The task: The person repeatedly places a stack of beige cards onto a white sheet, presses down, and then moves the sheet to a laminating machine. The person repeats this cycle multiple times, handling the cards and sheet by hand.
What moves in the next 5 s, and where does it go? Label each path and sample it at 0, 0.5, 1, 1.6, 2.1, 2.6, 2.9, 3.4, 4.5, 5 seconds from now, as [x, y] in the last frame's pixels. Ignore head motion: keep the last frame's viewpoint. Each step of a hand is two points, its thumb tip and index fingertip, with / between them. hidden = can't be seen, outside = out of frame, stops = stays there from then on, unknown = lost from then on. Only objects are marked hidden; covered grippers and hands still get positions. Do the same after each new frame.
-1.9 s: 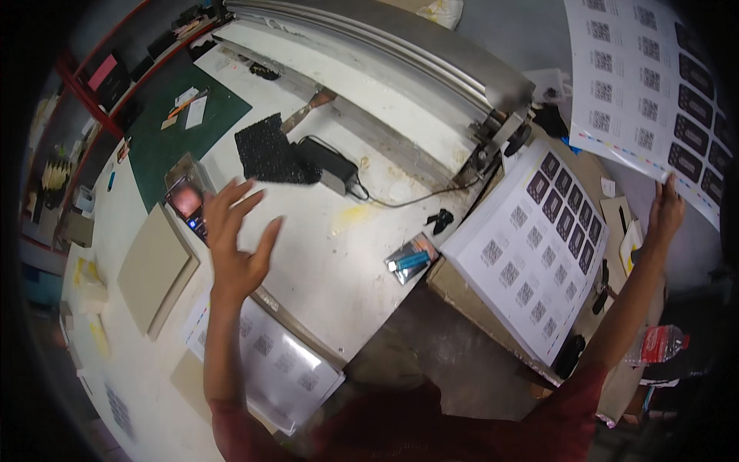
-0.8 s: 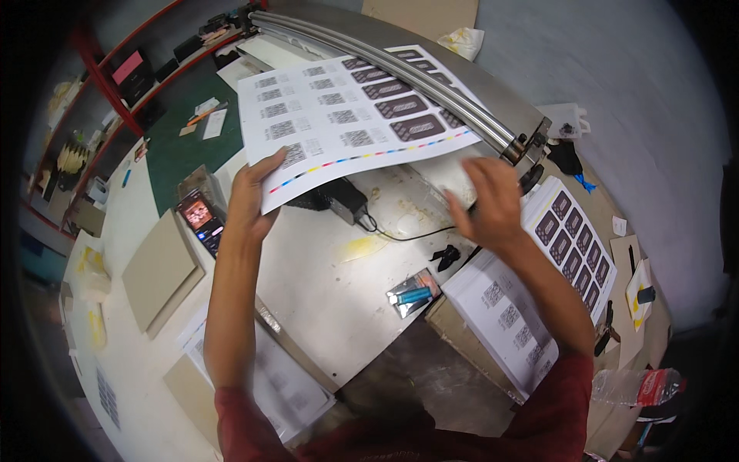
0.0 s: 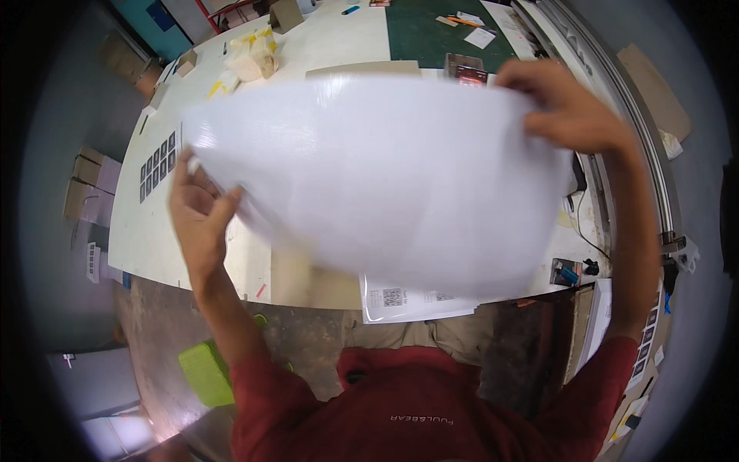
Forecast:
printed QR code sheet: [381, 179] [369, 243] [366, 231] [364, 241] [357, 253] [360, 257] [360, 271] [359, 269] [349, 245] [414, 239]
beige card: [364, 68] [364, 68] [356, 96] [431, 119] [412, 232] [413, 231] [412, 231] [413, 233] [410, 232] hidden
left hand: [233, 188]/[200, 140] [315, 235]/[300, 202] [388, 263]/[374, 242] [371, 238]/[366, 224] [367, 211]/[364, 194] [371, 214]/[365, 195] [376, 251]/[363, 195] [373, 255]/[363, 194] [310, 317]/[249, 320] [411, 290]/[369, 232]
right hand: [529, 125]/[500, 98] [424, 169]/[414, 156] [391, 130]/[389, 107] [506, 142]/[509, 125] [476, 250]/[477, 242] [477, 249]/[479, 243] [474, 248]/[475, 244] [475, 245]/[475, 243] [423, 280]/[429, 255] [483, 228]/[484, 205]

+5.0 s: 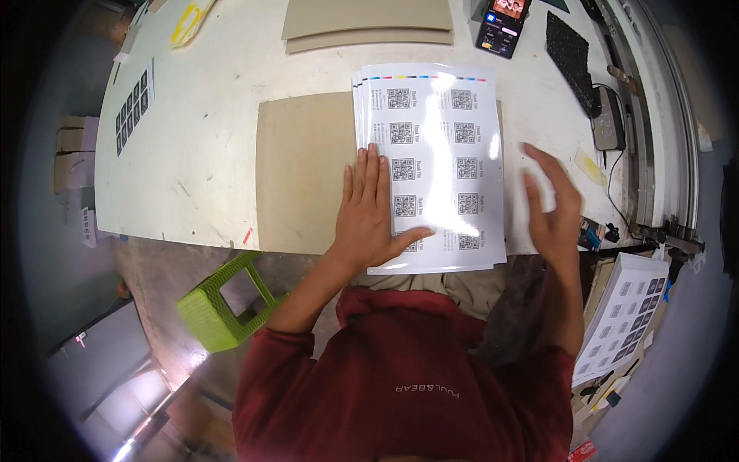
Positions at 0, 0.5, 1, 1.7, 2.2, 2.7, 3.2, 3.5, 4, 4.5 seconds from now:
printed QR code sheet: [624, 314] [624, 314] [624, 314] [616, 326] [659, 367] hidden [698, 141] [685, 119] [690, 96] [374, 166]
left hand: [426, 233]/[380, 160] [421, 234]/[377, 163] [419, 223]/[375, 158] [318, 149]/[304, 118] [474, 85]/[491, 43] [645, 162]/[650, 148] [670, 113]/[657, 104] [646, 74]/[637, 65] outside [252, 144]/[243, 110]
right hand: [524, 175]/[528, 148] [402, 216]/[398, 167] [437, 257]/[451, 202] [612, 354]/[597, 374] [626, 411]/[619, 416] [713, 303]/[713, 302] [715, 230]/[710, 235] [675, 215]/[691, 215] [695, 205]/[704, 174] [466, 84]/[458, 59]

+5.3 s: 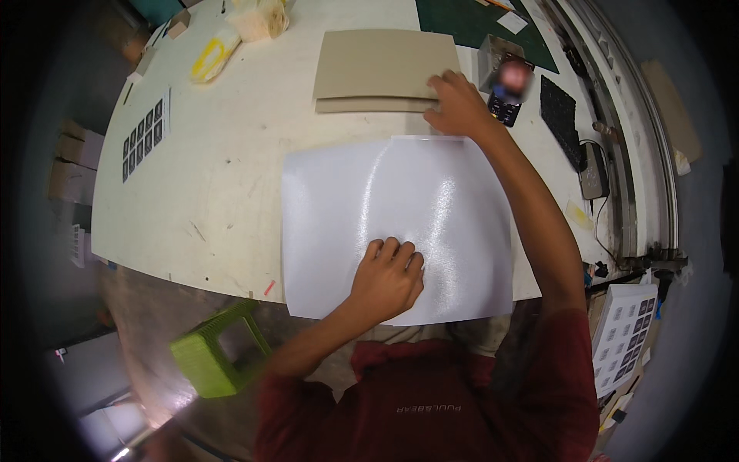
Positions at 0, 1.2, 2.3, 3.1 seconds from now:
printed QR code sheet: [395, 229] [386, 239] [388, 248] [389, 256]
beige card: [387, 66] [454, 230] stops
left hand: [418, 276]/[415, 259] [402, 191]/[396, 173] [411, 210]/[397, 177] [409, 241]/[398, 175]
right hand: [433, 112]/[432, 89] [509, 260]/[511, 238] [507, 257]/[507, 244] [480, 267]/[488, 246]

